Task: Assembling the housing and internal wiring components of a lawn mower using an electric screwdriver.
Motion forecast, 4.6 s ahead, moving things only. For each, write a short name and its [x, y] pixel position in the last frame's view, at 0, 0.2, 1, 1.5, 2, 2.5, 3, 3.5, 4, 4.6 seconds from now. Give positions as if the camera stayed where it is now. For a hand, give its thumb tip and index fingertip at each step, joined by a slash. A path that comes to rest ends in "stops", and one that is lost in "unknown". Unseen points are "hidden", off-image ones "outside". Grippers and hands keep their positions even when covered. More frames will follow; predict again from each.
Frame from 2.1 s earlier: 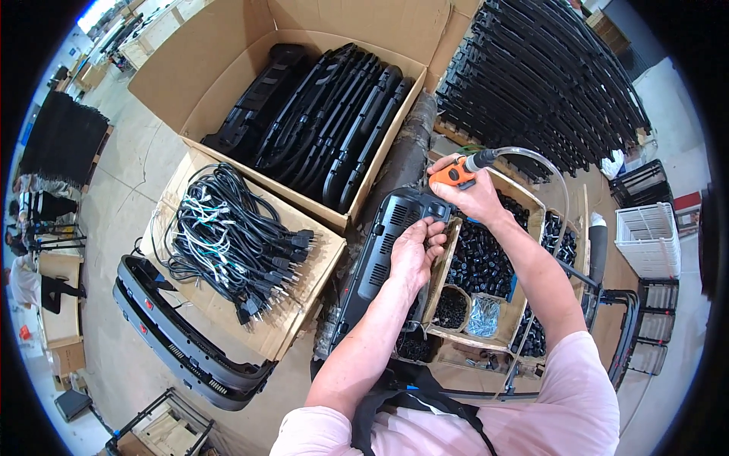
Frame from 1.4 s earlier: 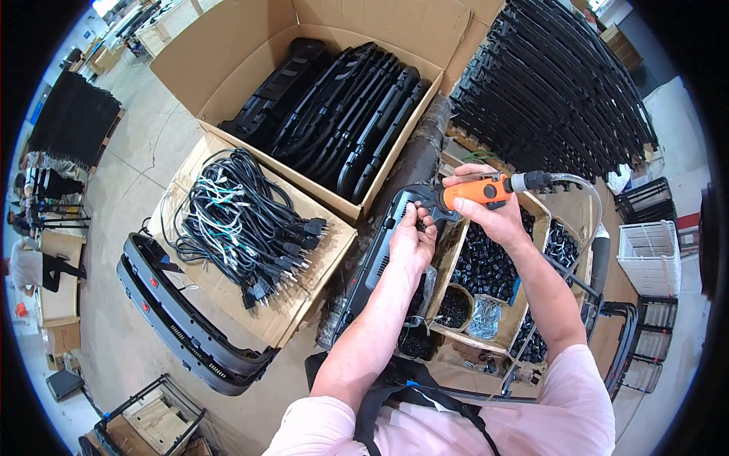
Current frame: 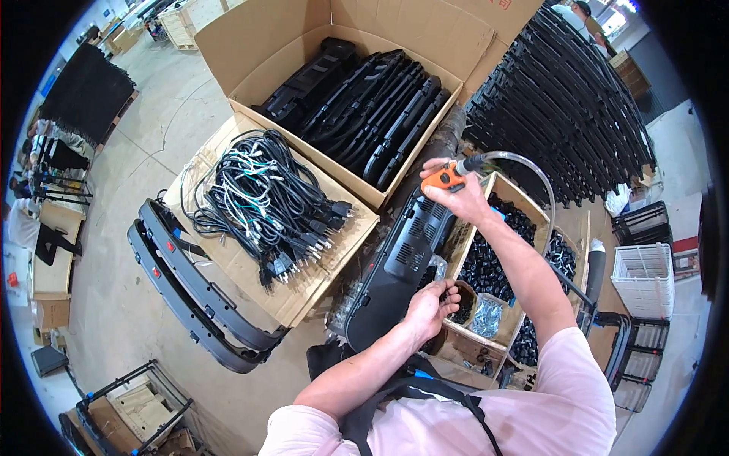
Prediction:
orange power screwdriver: [447, 178] [472, 178] [559, 365] [548, 355] [542, 327] [513, 280] [507, 273] stops
small black plastic wheel: hidden hidden hidden hidden hidden [471, 257] [455, 313] [452, 323] [445, 321] [439, 322]
silver screw: hidden hidden hidden hidden hidden hidden hidden [485, 305] [476, 312] [452, 324]
left hand: [442, 281]/[451, 282] [426, 287]/[437, 286] [437, 328]/[428, 330] [464, 275]/[463, 261] [454, 266]/[456, 259] [476, 262]/[473, 260] [456, 314]/[459, 312] [455, 326]/[456, 322] [446, 327]/[446, 316] [440, 327]/[441, 319]
right hand: [430, 191]/[430, 170] [448, 190]/[451, 164] [549, 361]/[563, 344] [537, 351]/[545, 337] [533, 323]/[539, 312] [506, 277]/[509, 275] [470, 306]/[478, 304] [485, 305]/[484, 308] [482, 317]/[481, 313] [461, 330]/[460, 324]

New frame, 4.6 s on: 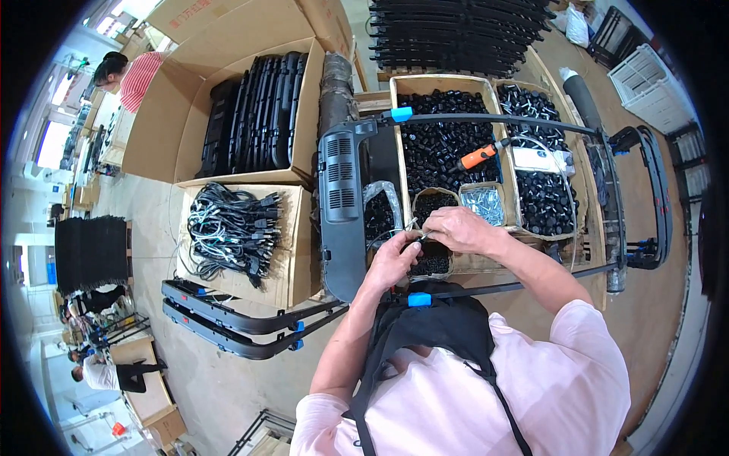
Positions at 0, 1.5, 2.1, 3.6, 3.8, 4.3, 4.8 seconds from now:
left hand: [418, 245]/[419, 237] [351, 286]/[363, 281] [444, 245]/[445, 241] [471, 189]/[481, 185] [469, 184]/[478, 181] [478, 196]/[483, 200] [470, 224]/[468, 219]
right hand: [433, 237]/[430, 231] [348, 241]/[345, 228] [479, 230]/[485, 221] [475, 184]/[487, 180] [481, 185]/[491, 177] [492, 180]/[485, 178] [535, 174]/[533, 167]

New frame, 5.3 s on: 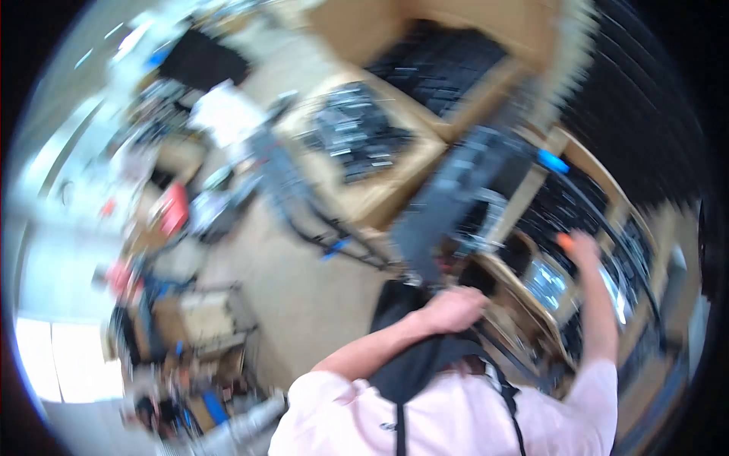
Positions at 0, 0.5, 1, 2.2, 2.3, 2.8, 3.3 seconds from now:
orange power screwdriver: [566, 242] [603, 265] hidden [527, 342] [527, 345] [521, 351] hidden
black vented housing with tube frame: [447, 199] [447, 199] [447, 199] [450, 199] [451, 201] [451, 195] [461, 187]
left hand: [481, 311]/[483, 303] [449, 310]/[454, 305] [433, 335]/[440, 329] [455, 285]/[454, 279] [456, 283]/[454, 277] [461, 284]/[461, 285] [469, 278]/[467, 275]
right hand: [565, 245]/[571, 237] [596, 273]/[600, 267] [513, 407]/[522, 399] [500, 408]/[500, 400] [505, 407]/[505, 399] [598, 289]/[603, 273] [591, 178]/[594, 192]

